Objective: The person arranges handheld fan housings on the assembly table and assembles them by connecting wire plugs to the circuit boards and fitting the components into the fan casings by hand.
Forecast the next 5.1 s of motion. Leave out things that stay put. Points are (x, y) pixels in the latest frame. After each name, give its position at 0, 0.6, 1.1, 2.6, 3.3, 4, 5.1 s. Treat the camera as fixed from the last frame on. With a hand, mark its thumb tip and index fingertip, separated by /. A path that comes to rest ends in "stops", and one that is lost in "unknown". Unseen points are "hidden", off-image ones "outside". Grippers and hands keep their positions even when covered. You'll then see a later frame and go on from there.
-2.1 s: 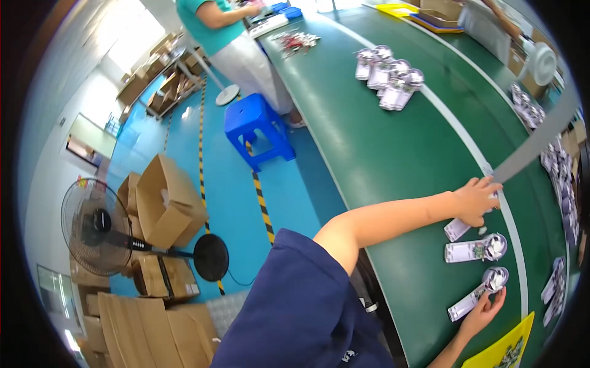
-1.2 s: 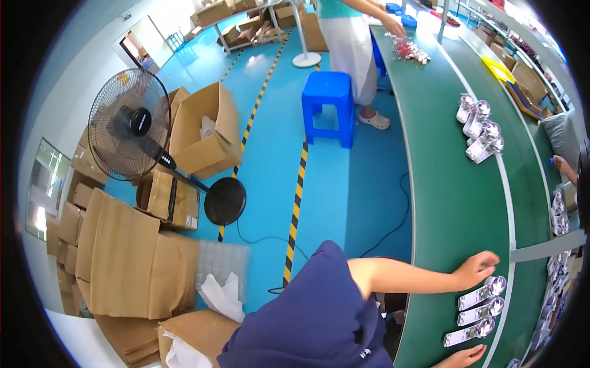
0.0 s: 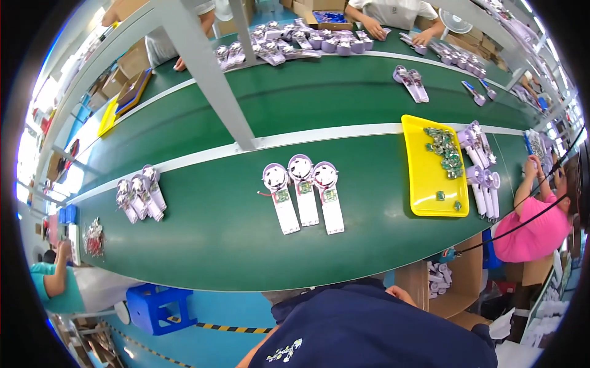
lilac handheld fan housing: (328, 196) (328, 196) (328, 196) (328, 196) (328, 196) (328, 196) (347, 176)
lilac handheld fan housing: (125, 201) (125, 201) (125, 201) (132, 200) (141, 209) (169, 211) (198, 225)
lilac handheld fan housing: (139, 196) (139, 196) (139, 196) (135, 185) (147, 191) (222, 215) (230, 221)
lilac handheld fan housing: hidden hidden hidden (149, 179) (160, 184) (240, 210) (250, 211)
lilac handheld fan housing: hidden hidden hidden (173, 194) (186, 207) (274, 238) (262, 247)
lilac handheld fan housing: (154, 187) (154, 187) (154, 187) (166, 178) (180, 191) (271, 223) (283, 231)
left hand: (292, 326)/(294, 323) (276, 352)/(278, 352) outside (157, 175)/(139, 177) (172, 197)/(164, 190) (258, 231)/(244, 215) (201, 219)/(188, 201)
right hand: (386, 291)/(381, 295) (410, 310)/(409, 313) (415, 352)/(417, 352) (160, 180)/(174, 153) (176, 203)/(177, 178) (269, 241)/(272, 208) (355, 193)/(358, 174)

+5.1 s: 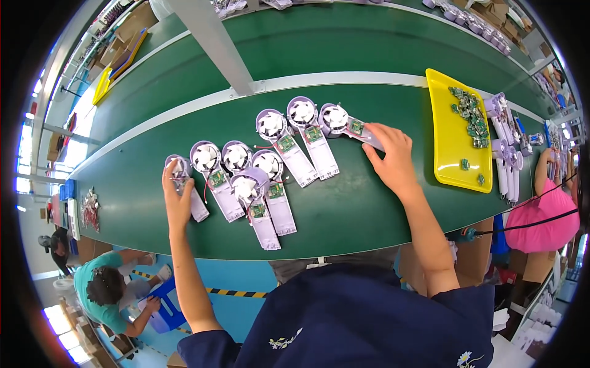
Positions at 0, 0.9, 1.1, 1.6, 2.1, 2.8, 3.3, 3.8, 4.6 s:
lilac handheld fan housing: (354, 127) (349, 134) (354, 132) (369, 117) stops
lilac handheld fan housing: (185, 188) (189, 187) (189, 187) (189, 187) (189, 187) (189, 187) (189, 187) (167, 173) (172, 177)
lilac handheld fan housing: (217, 179) (217, 179) (217, 179) (217, 179) (217, 179) (202, 165) (197, 170) (199, 178) (196, 173)
lilac handheld fan housing: (238, 162) (238, 162) (238, 162) (238, 162) (238, 162) (242, 168) (234, 180) (219, 172) (219, 172)
lilac handheld fan housing: (256, 209) (267, 194) (267, 201) (260, 225) (271, 206) (283, 202) (289, 208) (283, 208) (279, 211)
lilac handheld fan housing: (276, 191) (276, 191) (276, 191) (278, 194) (307, 188) (311, 185) (310, 173) stops
left hand: (189, 181)/(174, 161) (271, 190)/(245, 168) (270, 199)/(246, 176) (265, 219)/(243, 194) (279, 191)/(264, 160) (249, 172)/(247, 155) (231, 194)/(242, 177) (209, 162)/(182, 138) (185, 179)/(183, 177)
right hand: (363, 148)/(367, 125) (348, 156)/(361, 138) (351, 153)/(365, 138) (272, 194)/(252, 165) (303, 197)/(295, 161) (293, 206)/(285, 187) (303, 199)/(299, 196) (290, 222)/(284, 217) (298, 219)/(291, 215)

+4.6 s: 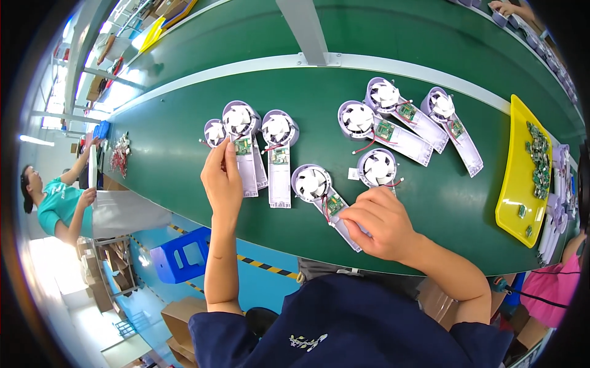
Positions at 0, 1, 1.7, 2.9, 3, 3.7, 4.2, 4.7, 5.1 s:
lilac handheld fan housing: (383, 132) (383, 132) (376, 136) (378, 103) (386, 101) (366, 111) (357, 106) (353, 127) (353, 127)
lilac handheld fan housing: (407, 112) (407, 112) (400, 115) (417, 157) (425, 154) (396, 151) (375, 142) (383, 154) (383, 154)
lilac handheld fan housing: (455, 130) (455, 130) (450, 138) (450, 190) (453, 189) (434, 187) (427, 184) (426, 184) (426, 198)
lilac handheld fan housing: (216, 138) (203, 154) stops
lilac handheld fan housing: (330, 204) (329, 207) (305, 183) (297, 134) stops
lilac handheld fan housing: (378, 175) (378, 175) (365, 191) (354, 122) (356, 131) (328, 136) (316, 129) (320, 139) (320, 139)
left hand: (230, 144)/(229, 140) (194, 151)/(188, 149) (366, 212)/(370, 180) (403, 171)/(411, 141) (424, 180)/(432, 139) (407, 156)/(422, 121) (376, 158)/(402, 123) (415, 190)/(416, 168) (416, 201)/(420, 182)
right hand: (349, 221)/(344, 216) (341, 219)/(336, 206) (402, 164)/(407, 130) (449, 193)/(461, 169) (448, 196)/(463, 159) (426, 194)/(437, 150) (418, 189)/(434, 149) (427, 172)/(429, 162) (440, 195)/(441, 190)

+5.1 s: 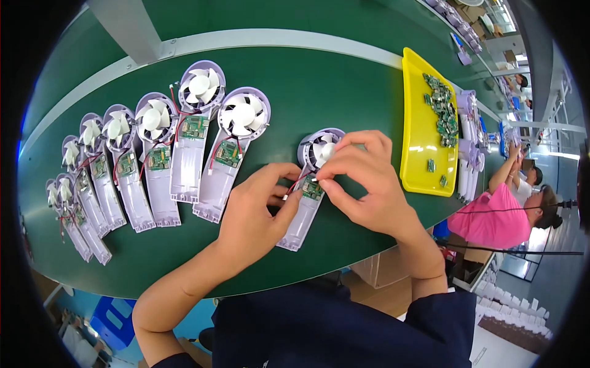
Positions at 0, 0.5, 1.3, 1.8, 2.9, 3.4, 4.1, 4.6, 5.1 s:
lilac handheld fan housing: (311, 189) (278, 188) (274, 192) (266, 197) (271, 214) (271, 219) (275, 215) (274, 215) (275, 208)
left hand: (299, 195)/(298, 172) (315, 204)/(314, 188) (308, 199)/(303, 190) (299, 196)/(302, 175) (297, 218)/(308, 186) (296, 219)/(307, 187) (299, 215)/(303, 186) (300, 211)/(299, 152) (298, 205)/(303, 156)
right hand: (328, 181)/(327, 177) (330, 193)/(327, 187) (332, 189)/(326, 186) (342, 184)/(330, 174) (341, 194)/(336, 188) (341, 188)/(336, 181) (337, 183)/(336, 175) (316, 196)/(313, 182) (337, 181)/(331, 173)

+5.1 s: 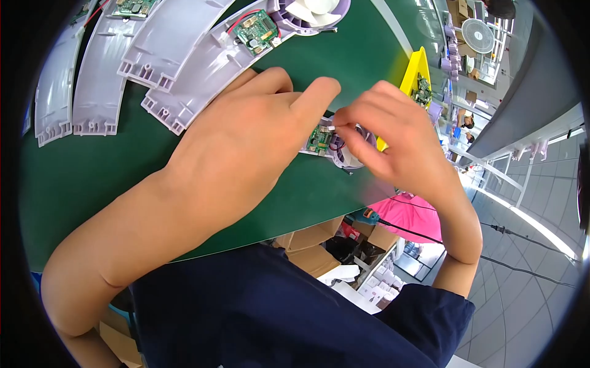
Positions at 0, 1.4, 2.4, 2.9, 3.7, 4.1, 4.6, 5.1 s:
lilac handheld fan housing: (242, 44) (242, 44) (263, 45) (316, 113) (317, 116) (314, 111) (318, 112) (315, 116)
lilac handheld fan housing: (324, 141) (337, 137) (387, 18) stops
left hand: (283, 145)/(333, 89) (296, 141)/(335, 84) (323, 198)/(298, 203) (289, 137)/(318, 97) (292, 135)/(314, 105) (312, 124)/(313, 114) (311, 121)/(303, 118) (283, 146)/(305, 97)
right hand: (344, 132)/(344, 121) (348, 139)/(351, 118) (300, 55)/(293, 43) (331, 133)/(326, 125) (340, 129)/(349, 118) (327, 131)/(336, 118) (328, 124)/(332, 119) (338, 123)/(343, 108)

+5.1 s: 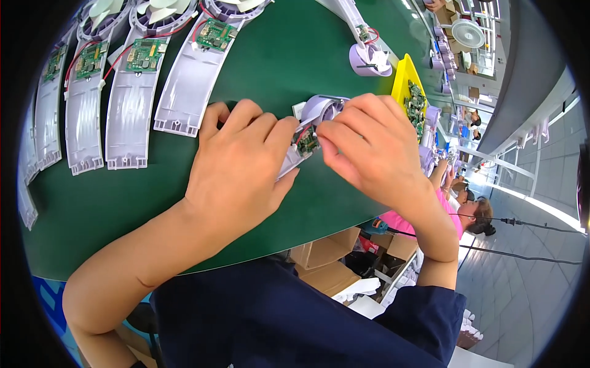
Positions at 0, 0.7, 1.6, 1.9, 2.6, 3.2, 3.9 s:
lilac handheld fan housing: (306, 140) (310, 144) (305, 150) (312, 144) (312, 144) (318, 151) (323, 154)
left hand: (281, 169)/(293, 124) (286, 161)/(292, 131) (289, 161)/(303, 100) (288, 166)/(308, 102) (287, 165)/(299, 111) (291, 170)/(303, 134) (293, 169)/(293, 143)
right hand: (327, 143)/(327, 129) (329, 142)/(322, 131) (315, 147)/(307, 139) (326, 142)/(322, 131) (332, 141)/(332, 134) (338, 146)/(336, 139) (344, 143)/(337, 133)

